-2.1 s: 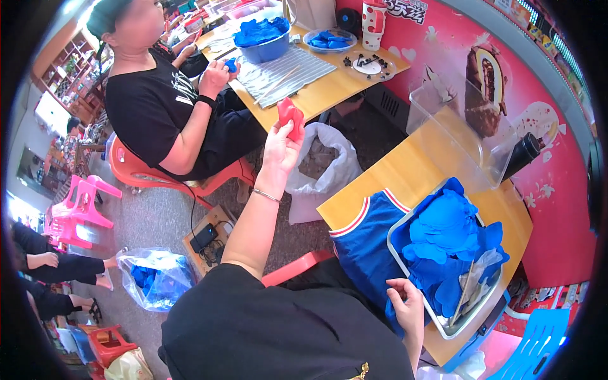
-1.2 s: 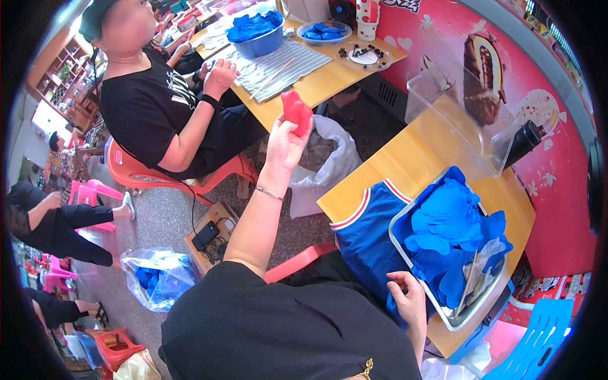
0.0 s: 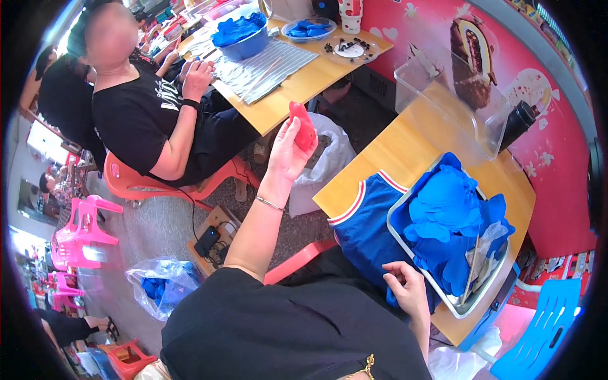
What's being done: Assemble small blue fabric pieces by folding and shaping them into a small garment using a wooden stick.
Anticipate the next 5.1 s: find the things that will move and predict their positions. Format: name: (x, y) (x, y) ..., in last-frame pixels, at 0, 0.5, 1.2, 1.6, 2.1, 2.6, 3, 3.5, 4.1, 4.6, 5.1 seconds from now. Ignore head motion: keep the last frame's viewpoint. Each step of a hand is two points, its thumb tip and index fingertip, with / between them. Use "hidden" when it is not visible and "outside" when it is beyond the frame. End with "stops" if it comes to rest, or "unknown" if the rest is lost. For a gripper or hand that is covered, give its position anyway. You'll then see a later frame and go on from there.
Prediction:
small red fabric piece: (303, 126) (335, 159) (398, 213) (378, 199) (372, 192) (370, 190) (373, 188) (372, 187) (377, 189) stops
left hand: (298, 118)/(301, 115) (331, 151)/(346, 150) (394, 206)/(400, 205) (379, 195)/(383, 191) (371, 186)/(369, 181) (371, 181)/(369, 181) (373, 181)/(371, 179) (372, 179)/(370, 181) (379, 184)/(377, 183) (381, 177)/(383, 173) (383, 177)/(381, 176)
right hand: (389, 275)/(390, 266) (413, 267)/(417, 259) (419, 216)/(425, 214) (402, 198)/(405, 195) (380, 184)/(383, 186) (379, 181)/(383, 179) (382, 181)/(386, 181) (385, 179)/(388, 178) (388, 185)/(391, 184) (391, 186)/(390, 184) (393, 179)/(395, 178)

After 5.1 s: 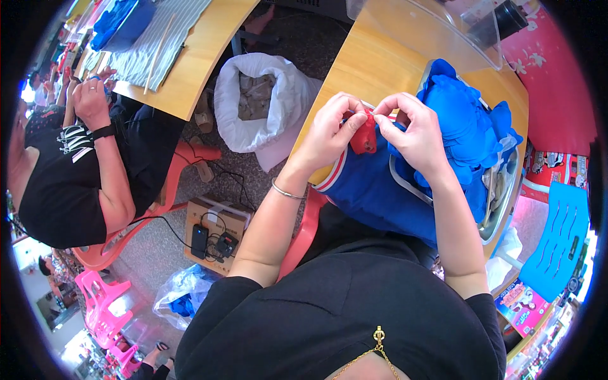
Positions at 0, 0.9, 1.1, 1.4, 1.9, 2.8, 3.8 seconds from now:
small red fabric piece: (364, 133) (365, 134) (366, 132) (366, 131) (363, 129) (363, 136) (311, 109)
left hand: (366, 116)/(363, 114) (366, 114)/(364, 112) (364, 115)/(365, 108) (369, 119)/(368, 105) (371, 117)/(364, 106) (370, 134)/(370, 119) (314, 108)/(319, 100)
right hand: (383, 119)/(385, 116) (384, 118)/(388, 115) (384, 115)/(384, 108) (381, 119)/(382, 113) (378, 111)/(378, 106) (372, 117)/(377, 115) (491, 214)/(492, 205)

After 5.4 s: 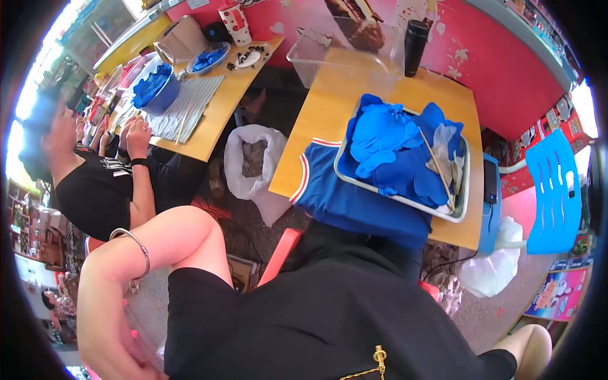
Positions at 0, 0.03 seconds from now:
left hand: (148, 366)/(169, 379) outside

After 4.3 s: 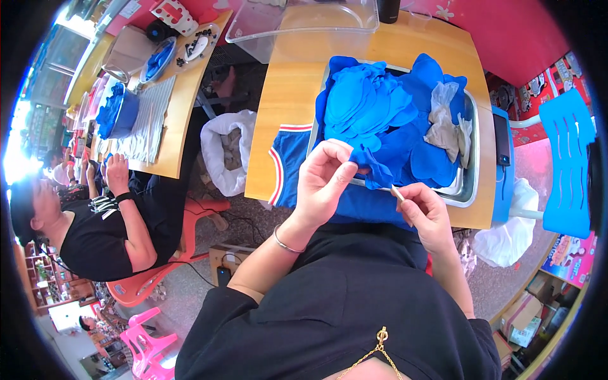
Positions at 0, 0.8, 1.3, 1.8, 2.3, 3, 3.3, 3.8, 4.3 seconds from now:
small blue fabric piece: (373, 169) (370, 180) (367, 180) (371, 188) (370, 188) (375, 189) (374, 191) (374, 184) (378, 182)
thin wooden stick: (395, 193) (397, 196) (391, 201) (397, 203) (391, 207) (407, 150) (372, 157) (371, 151) (375, 147)
left hand: (355, 162)/(351, 159) (354, 162)/(350, 155) (358, 169)/(345, 148) (357, 178)/(358, 165) (355, 179)/(352, 162) (363, 175)/(369, 170) (368, 180)/(372, 171) (369, 173)/(361, 163) (374, 174)/(372, 167)
right hand: (405, 199)/(400, 194) (404, 202)/(401, 192) (397, 207)/(391, 199) (400, 208)/(398, 201) (395, 211)/(392, 200) (409, 178)/(406, 169) (392, 178)/(391, 169) (391, 176)/(396, 170) (389, 172)/(399, 172)

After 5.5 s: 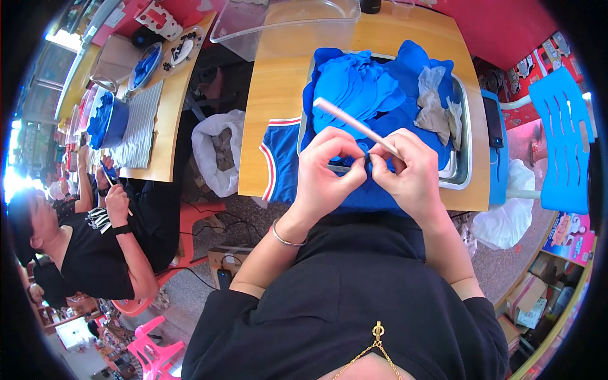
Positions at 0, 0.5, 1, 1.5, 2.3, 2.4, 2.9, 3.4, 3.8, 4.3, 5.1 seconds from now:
small blue fabric piece: (368, 169) (369, 162) (364, 166) (365, 165) (368, 169) (366, 170) (363, 173) (366, 166) (355, 158) (368, 162) (372, 164)
thin wooden stick: (360, 127) (360, 129) (375, 105) (367, 116) (372, 115) (367, 118) (365, 122) (399, 133) (410, 174) (400, 173) (388, 184)
left hand: (365, 161)/(361, 155) (366, 154)/(364, 148) (362, 155)/(360, 148) (359, 150)/(358, 145) (361, 158)/(357, 154) (359, 157)/(357, 154) (359, 164)/(356, 161) (355, 156)/(351, 148) (336, 145)/(333, 142) (352, 155)/(350, 147) (360, 158)/(370, 148)
right hand: (379, 156)/(384, 152) (380, 151)/(388, 152) (372, 152)/(376, 153) (373, 155)/(378, 153) (378, 157)/(383, 157) (377, 159)/(383, 158) (376, 165)/(382, 163) (409, 160)/(401, 157) (437, 182)/(436, 174) (417, 181)/(415, 171) (396, 191)/(392, 189)

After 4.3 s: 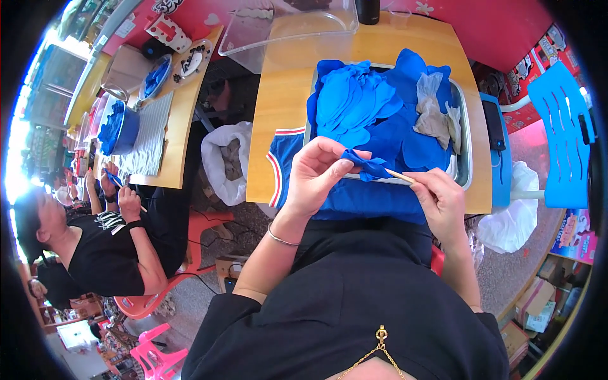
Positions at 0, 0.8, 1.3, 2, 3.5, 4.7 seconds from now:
small blue fabric piece: (367, 165) (370, 166) (374, 176) (368, 157) (371, 158) (356, 154)
thin wooden stick: (399, 176) (388, 187) (393, 185) (389, 179) (391, 176) (406, 178)
left hand: (351, 159)/(349, 152) (359, 161)/(367, 151) (363, 165)/(375, 159) (348, 152)/(347, 143) (349, 158)/(343, 161) (344, 152)/(338, 150)
right hand: (416, 182)/(414, 173) (396, 194)/(392, 192) (403, 188)/(401, 184) (398, 183)/(393, 180) (407, 178)/(399, 172) (422, 195)/(422, 195)

